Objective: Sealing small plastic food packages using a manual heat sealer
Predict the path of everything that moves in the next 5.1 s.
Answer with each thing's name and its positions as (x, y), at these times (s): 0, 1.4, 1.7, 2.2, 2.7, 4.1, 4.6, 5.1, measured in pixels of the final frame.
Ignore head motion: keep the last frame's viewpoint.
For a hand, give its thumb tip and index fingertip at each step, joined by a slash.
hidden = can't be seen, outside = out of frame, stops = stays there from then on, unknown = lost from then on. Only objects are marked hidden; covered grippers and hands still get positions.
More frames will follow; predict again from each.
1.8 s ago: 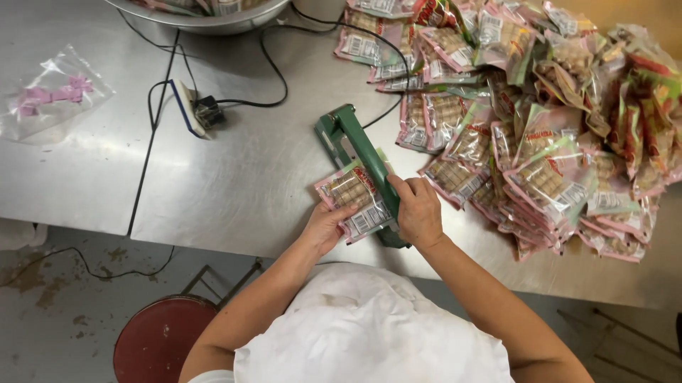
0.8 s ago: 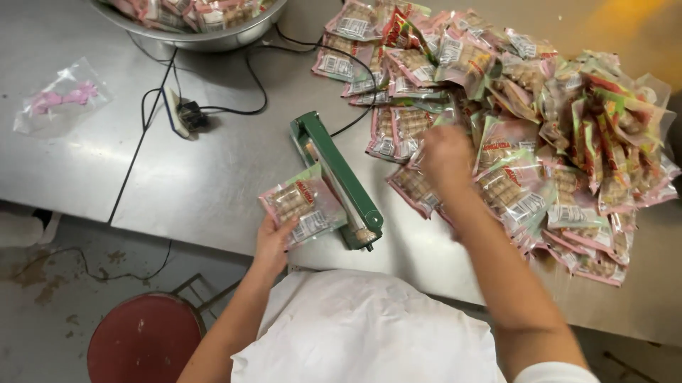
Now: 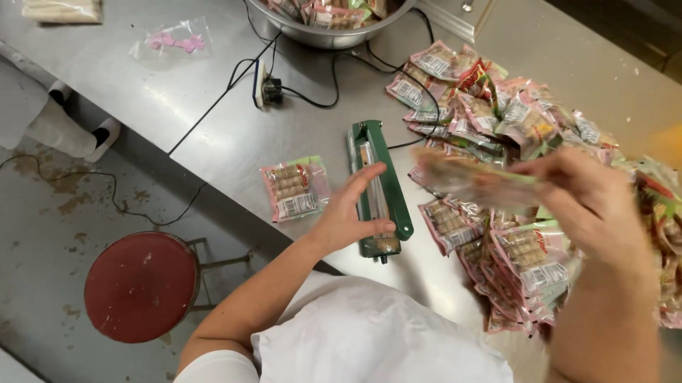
pink and green snack packet: (477, 179) (357, 198) (355, 196) (356, 200) (322, 190) (295, 165) stops
pink and green snack packet: hidden hidden hidden hidden hidden (492, 207) (349, 220) (359, 205)
left hand: (394, 226)/(383, 167) (365, 211)/(366, 197) (365, 209)/(365, 196) (359, 211)/(356, 198) (315, 201)/(310, 188) (394, 282)/(404, 271) (346, 233)/(344, 221) (365, 222)/(361, 204)
right hand: (541, 183)/(526, 183) (398, 202)/(389, 188) (397, 202)/(388, 188) (397, 202)/(388, 187) (565, 236)/(566, 226) (556, 217)/(577, 209) (416, 193)/(417, 187) (405, 205)/(398, 194)

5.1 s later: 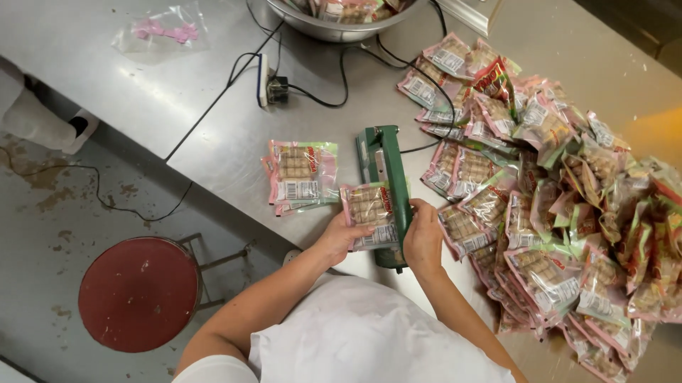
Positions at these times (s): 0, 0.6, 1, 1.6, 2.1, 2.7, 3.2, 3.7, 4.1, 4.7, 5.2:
pink and green snack packet: (372, 215) (377, 213) (374, 212) (367, 209) (367, 208) (366, 207) (317, 176) (297, 168) stops
pink and green snack packet: hidden hidden hidden hidden hidden hidden hidden (464, 222) (361, 235) (366, 213) (374, 211)
left hand: (377, 231)/(372, 211) (377, 229)/(371, 207) (379, 227)/(371, 204) (371, 224)/(365, 206) (375, 222)/(368, 202) (371, 220)/(362, 200) (314, 190)/(268, 157) (361, 213)/(366, 217) (353, 244)/(355, 222) (369, 216)/(368, 204) (377, 217)/(377, 204)
right hand: (419, 215)/(412, 202) (412, 182)/(411, 182) (420, 174)/(422, 164) (414, 214)/(406, 198) (413, 212)/(405, 196) (416, 211)/(406, 192) (541, 233)/(543, 225) (538, 235)/(529, 230) (425, 200)/(418, 188) (414, 214)/(405, 200) (410, 181)/(407, 183)

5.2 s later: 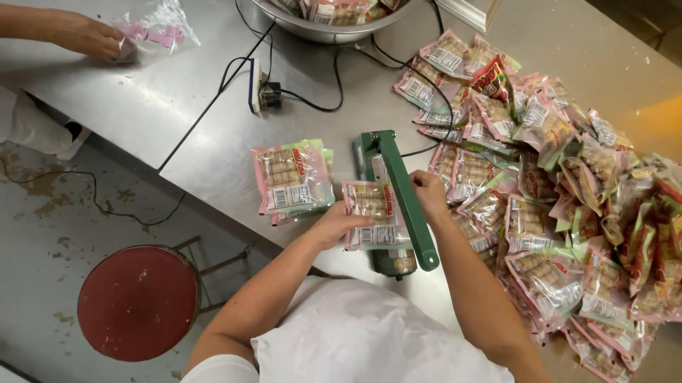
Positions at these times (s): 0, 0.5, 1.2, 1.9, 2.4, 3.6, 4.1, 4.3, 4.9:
pink and green snack packet: (373, 215) (366, 216) (366, 213) (366, 212) (315, 197) (296, 173) stops
left hand: (376, 224)/(375, 209) (371, 221)/(370, 209) (374, 219)/(373, 209) (369, 217)/(364, 207) (306, 211)/(291, 185) (375, 231)/(374, 217) (374, 218)/(372, 205) stops
right hand: (409, 183)/(406, 184) (411, 221)/(404, 205) (410, 222)/(402, 206) (413, 219)/(406, 202) (537, 216)/(561, 215) (418, 205)/(416, 186) (412, 218)/(403, 200) stops

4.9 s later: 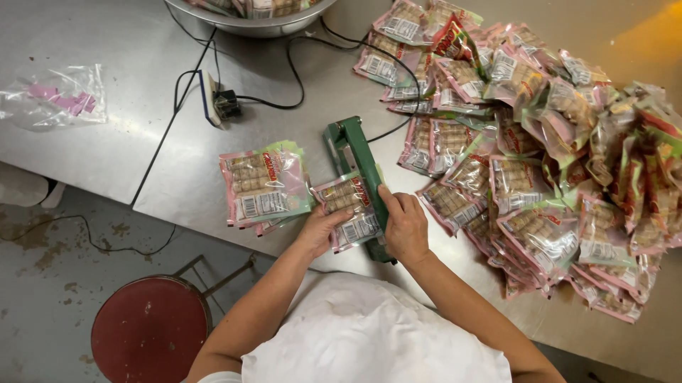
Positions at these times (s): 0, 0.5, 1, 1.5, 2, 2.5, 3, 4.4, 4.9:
pink and green snack packet: (348, 210) (359, 230) (271, 182) (273, 174) (273, 174) (273, 174) (273, 174) hidden hidden
pink and green snack packet: hidden hidden (577, 118) (391, 219) (360, 227) (353, 215) (353, 212) (250, 180) (240, 158)
left hand: (355, 210)/(353, 198) (360, 234)/(358, 223) (276, 190)/(250, 178) (314, 214)/(344, 196) (352, 233)/(352, 216) (354, 215)/(353, 205) (353, 214)/(352, 208) (259, 188)/(229, 166) (246, 171)/(244, 149)
right hand: (393, 206)/(381, 189) (425, 190)/(419, 177) (594, 134)/(618, 125) (480, 188)/(464, 204) (396, 188)/(389, 170) (395, 204)/(383, 192) (394, 203)/(383, 191) (308, 187)/(330, 179) (273, 168)/(283, 157)

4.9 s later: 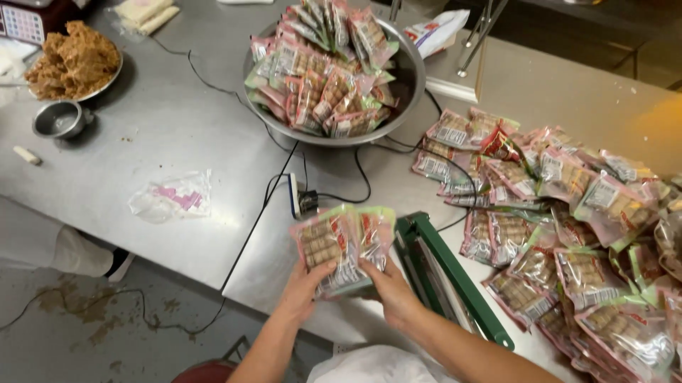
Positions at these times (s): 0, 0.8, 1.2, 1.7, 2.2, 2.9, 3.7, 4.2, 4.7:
green manual heat sealer: (448, 282) (448, 282) (448, 282) (448, 282) (448, 282) (448, 282) (440, 282) (434, 279) (432, 276)
pink and green snack packet: hidden hidden (568, 176) (583, 172) (432, 309) (431, 292) (419, 286) stops
left hand: (335, 262)/(329, 241) (334, 80)/(323, 52) (384, 152)/(385, 135) (390, 296)/(397, 290) (403, 314)/(414, 311) (440, 318)/(432, 291) (433, 305)/(418, 281) stops
right hand: (360, 260)/(363, 249) (511, 217)/(499, 205) (618, 266)/(623, 262) (576, 183)/(581, 181) (474, 310)/(471, 310) (454, 254)/(453, 254) (472, 288)/(462, 272) (470, 293)/(458, 278) (470, 292)/(457, 277)

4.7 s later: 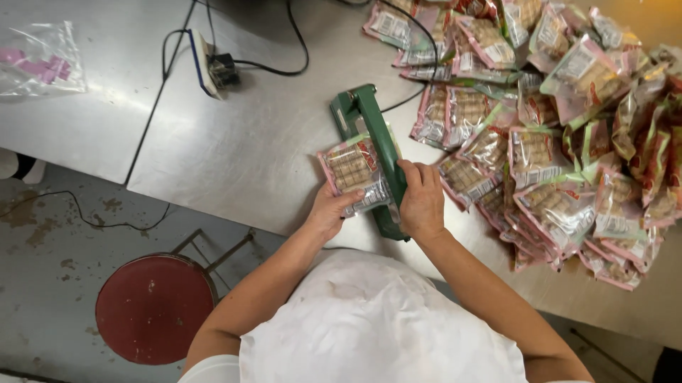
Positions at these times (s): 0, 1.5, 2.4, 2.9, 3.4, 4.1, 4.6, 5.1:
green manual heat sealer: (373, 162) (388, 168) (388, 168) (385, 169) (375, 166) (375, 164) (386, 168) (386, 168)
pink and green snack packet: (356, 173) (290, 180) (290, 180) (290, 180) (290, 180) (290, 180) (290, 180) hidden
pink and green snack packet: (584, 81) (538, 78) (374, 183) (369, 177) (360, 179) (359, 180) (350, 175) (295, 166)
left hand: (371, 193)/(359, 172) (360, 203)/(358, 184) (376, 189)/(371, 176) (373, 184)/(364, 168) (372, 185)/(363, 170) (369, 184)/(361, 169) (350, 186)/(336, 169) (295, 186)/(243, 148)
right hand: (412, 178)/(399, 161) (567, 62)/(577, 62) (407, 142)/(409, 145) (410, 174)/(409, 150) (412, 181)/(399, 165) (412, 182)/(398, 164) (478, 139)/(475, 128) (509, 107)/(519, 103)

